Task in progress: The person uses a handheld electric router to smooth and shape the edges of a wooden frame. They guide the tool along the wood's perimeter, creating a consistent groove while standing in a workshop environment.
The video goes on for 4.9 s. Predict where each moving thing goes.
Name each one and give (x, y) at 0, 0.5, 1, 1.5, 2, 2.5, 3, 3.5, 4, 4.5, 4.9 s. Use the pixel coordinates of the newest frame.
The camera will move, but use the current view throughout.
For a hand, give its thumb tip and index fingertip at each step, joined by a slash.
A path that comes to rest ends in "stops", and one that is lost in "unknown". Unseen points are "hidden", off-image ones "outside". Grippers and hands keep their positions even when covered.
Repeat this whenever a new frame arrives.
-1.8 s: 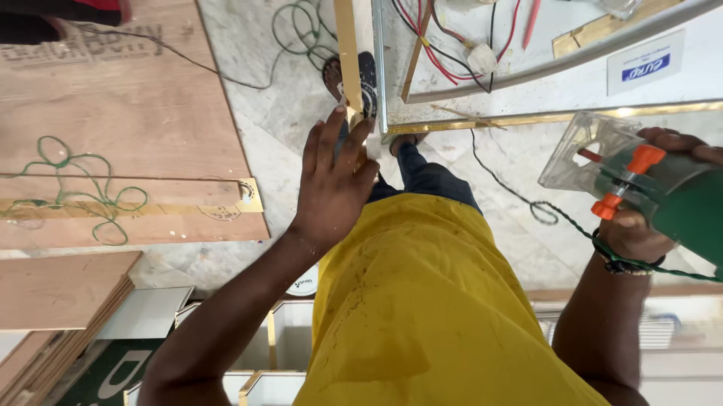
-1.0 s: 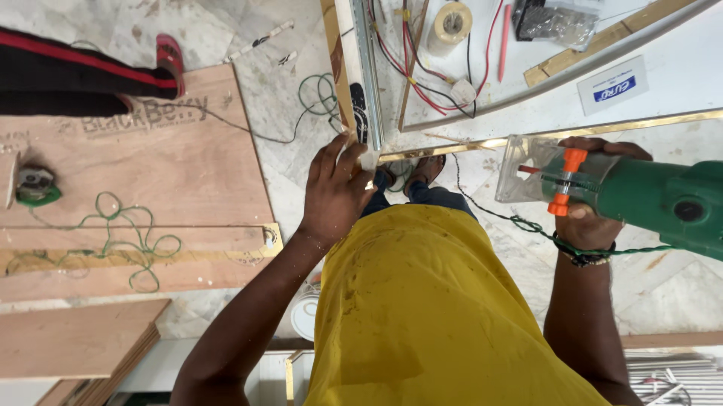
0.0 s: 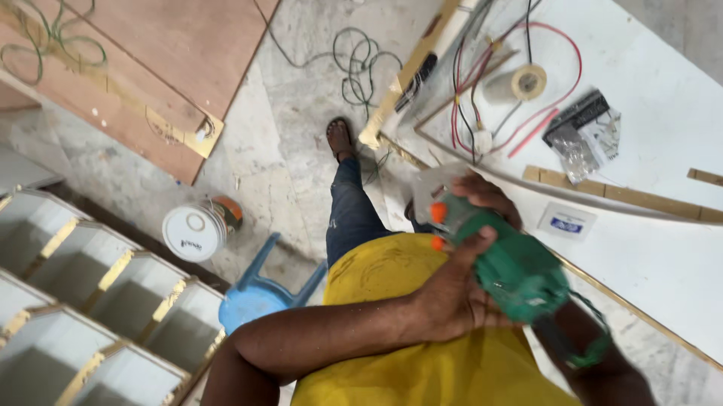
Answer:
green electric trim router: (497, 248) (469, 243) (450, 202) (448, 195) (454, 197) (454, 201) (456, 203) (456, 202) (483, 205) (540, 216) (533, 210)
left hand: (481, 231)/(522, 254) (483, 268)/(490, 247) (469, 223)/(471, 204) (470, 220)/(472, 195) (472, 223)/(478, 205) (472, 229)/(482, 210) (471, 231)/(480, 208) (474, 230)/(481, 204) (496, 243)/(501, 216) (471, 204)/(461, 170) (413, 84)/(413, 41)
right hand: (447, 241)/(479, 197) (477, 233)/(476, 191) (469, 255)/(469, 197) (466, 246)/(466, 186) (464, 242)/(466, 178) (463, 244)/(467, 179) (465, 247)/(472, 180) (465, 245)/(471, 177) (495, 256)/(487, 197) (532, 245)/(514, 210) (522, 233)/(504, 205)

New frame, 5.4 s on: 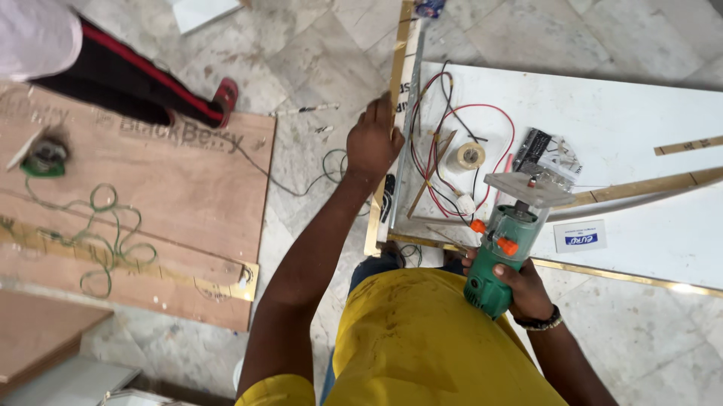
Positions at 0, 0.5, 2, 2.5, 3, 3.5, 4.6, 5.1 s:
green electric trim router: (506, 248) (512, 271) (483, 304) (475, 320) (436, 363) outside outside outside
left hand: (394, 130)/(385, 94) (407, 43)/(395, 29) (395, 159)/(380, 135) (430, 142)/(401, 87) (456, 60)/(422, 4) (429, 225)/(418, 165) outside outside
right hand: (496, 268)/(483, 245) (497, 286)/(492, 260) (469, 319)/(467, 290) (462, 334)/(461, 305) (423, 369)/(433, 341) outside/(450, 390) outside outside

